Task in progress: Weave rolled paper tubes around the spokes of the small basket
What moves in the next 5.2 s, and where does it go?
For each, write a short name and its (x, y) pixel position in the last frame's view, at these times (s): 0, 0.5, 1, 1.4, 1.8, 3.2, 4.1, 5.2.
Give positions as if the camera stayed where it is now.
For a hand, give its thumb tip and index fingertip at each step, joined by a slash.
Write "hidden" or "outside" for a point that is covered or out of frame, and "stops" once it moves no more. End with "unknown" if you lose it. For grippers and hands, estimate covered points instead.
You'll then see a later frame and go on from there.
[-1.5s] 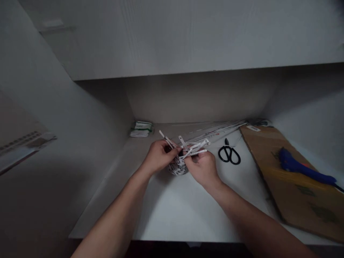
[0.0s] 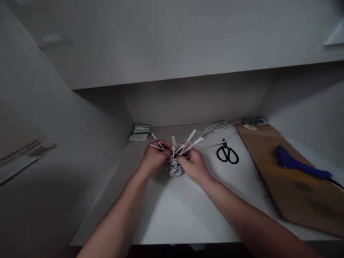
left hand: (174, 151)/(172, 149) (173, 152)/(171, 151) (176, 153)/(171, 151) (173, 152)/(172, 151) (174, 153)/(174, 151) (173, 157)/(178, 159) (174, 156)/(177, 150) (171, 152)/(173, 153)
right hand: (178, 156)/(176, 150) (175, 150)/(174, 149) (173, 154)/(174, 150) (174, 155)/(173, 153) (180, 149)/(181, 146) (177, 151)/(179, 154) (178, 150)/(179, 152) (181, 149)/(180, 149)

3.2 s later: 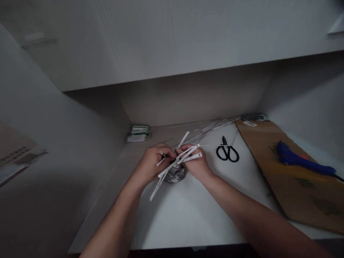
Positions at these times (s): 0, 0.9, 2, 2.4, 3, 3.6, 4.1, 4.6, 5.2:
rolled paper tube: hidden hidden (197, 147) (198, 146) (202, 147) (210, 152) (227, 165) stops
left hand: (171, 158)/(176, 160) (172, 157)/(175, 150) (169, 152)/(171, 153) (171, 152)/(174, 155) (172, 154)/(174, 155) (171, 155)/(171, 155) (171, 155)/(172, 155) (170, 152)/(171, 153) (170, 152)/(173, 153)

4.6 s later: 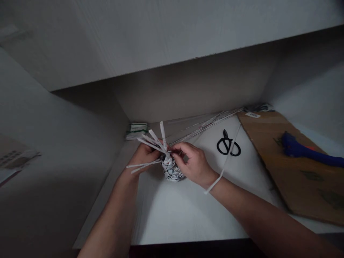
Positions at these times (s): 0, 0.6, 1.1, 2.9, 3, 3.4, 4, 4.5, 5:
small woven paper basket: (172, 168) (175, 167) (175, 169) (169, 160) (167, 158) (164, 167) (166, 171) (168, 174) (168, 176)
rolled paper tube: (226, 160) (227, 159) (228, 160) (224, 168) (224, 168) (217, 157) hidden hidden hidden
left hand: (166, 149)/(168, 150) (166, 149)/(170, 149) (167, 153)/(173, 150) (160, 145)/(160, 144) (157, 144)/(157, 143) (154, 147)/(153, 146) (157, 152)/(158, 151) (164, 156)/(163, 153) (165, 155)/(164, 152)
right hand: (175, 154)/(171, 152) (177, 152)/(174, 152) (180, 153)/(178, 155) unknown

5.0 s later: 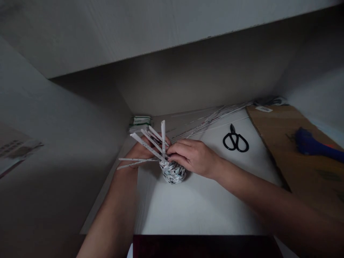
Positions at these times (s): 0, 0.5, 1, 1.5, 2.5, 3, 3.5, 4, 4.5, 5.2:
small woven paper basket: (173, 171) (171, 174) (173, 177) (174, 171) (180, 166) (174, 152) (184, 136) (193, 136) (192, 135) (167, 123)
blue hot glue gun: (317, 147) (317, 147) (317, 147) (317, 147) (317, 147) (317, 149) (277, 159) (256, 162) (254, 160) (274, 152)
left hand: (170, 149)/(168, 146) (168, 151)/(168, 149) (169, 151)/(167, 152) (168, 149)/(167, 148) (177, 150)/(177, 149) (171, 142)/(171, 143) (176, 148)/(183, 144) (185, 162)/(196, 155) (185, 161)/(194, 154) (160, 134)/(160, 131)
right hand: (170, 158)/(168, 156) (173, 159)/(166, 158) (171, 160)/(166, 158) (176, 154)/(170, 153) (185, 150)/(184, 151) (332, 160)/(328, 146) (279, 173)/(271, 175) (256, 182)/(269, 199) (253, 179)/(274, 198) (285, 158)/(276, 142)

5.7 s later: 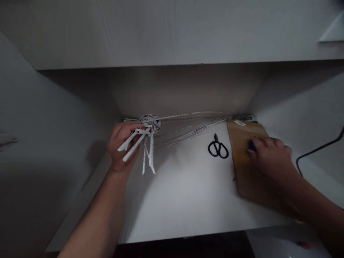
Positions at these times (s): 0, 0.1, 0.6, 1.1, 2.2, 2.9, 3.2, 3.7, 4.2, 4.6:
small woven paper basket: (150, 124) (149, 124) (147, 125) (156, 131) (168, 133) (168, 136) (168, 137) (171, 142) (173, 150) (174, 154)
blue hot glue gun: (253, 146) (262, 149) stops
long rolled paper tube: hidden hidden (198, 129) (206, 123) (229, 152) (229, 152) (231, 153) (232, 150) (229, 152) (228, 152)
left hand: (141, 134)/(143, 127) (141, 132)/(142, 128) (146, 132)/(147, 129) (153, 137)/(157, 134) (165, 149)/(172, 143) (167, 150)/(173, 145) (167, 150)/(174, 145) (171, 152)/(175, 146) (172, 151)/(177, 149) (167, 150)/(175, 146)
right hand: (249, 147)/(249, 141) (219, 148)/(216, 144) (164, 147)/(163, 147) (186, 137)/(182, 136) (187, 145)/(180, 141) (190, 149)/(177, 144) (191, 150)/(176, 144) (186, 150)/(177, 146) (185, 150)/(180, 149) (183, 151)/(180, 151)

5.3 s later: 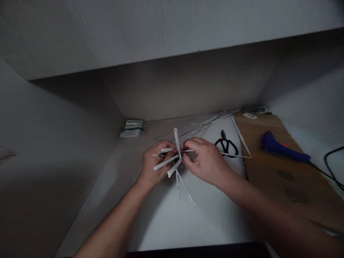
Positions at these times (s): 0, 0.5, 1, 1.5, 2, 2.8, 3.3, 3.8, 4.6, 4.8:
long rolled paper tube: (238, 156) (238, 156) (235, 154) (229, 140) (229, 144) (226, 156) (207, 117) (232, 102) (253, 126) (270, 150)
left hand: (176, 151)/(178, 152) (175, 154)/(177, 153) (171, 151)/(171, 151) (172, 153)/(170, 152) (171, 153)/(172, 154) (177, 154)/(178, 156) (180, 156)/(184, 156) (177, 153)/(179, 154) (173, 152)/(177, 152) (174, 150)/(178, 146)
right hand: (187, 153)/(183, 153) (188, 152)/(183, 148) (185, 151)/(188, 153) (180, 157)/(174, 154) (177, 158)/(174, 158) (180, 148)/(182, 149) (183, 140)/(183, 144) (190, 148)/(186, 136) (182, 145)/(180, 143) (182, 145)/(182, 144)

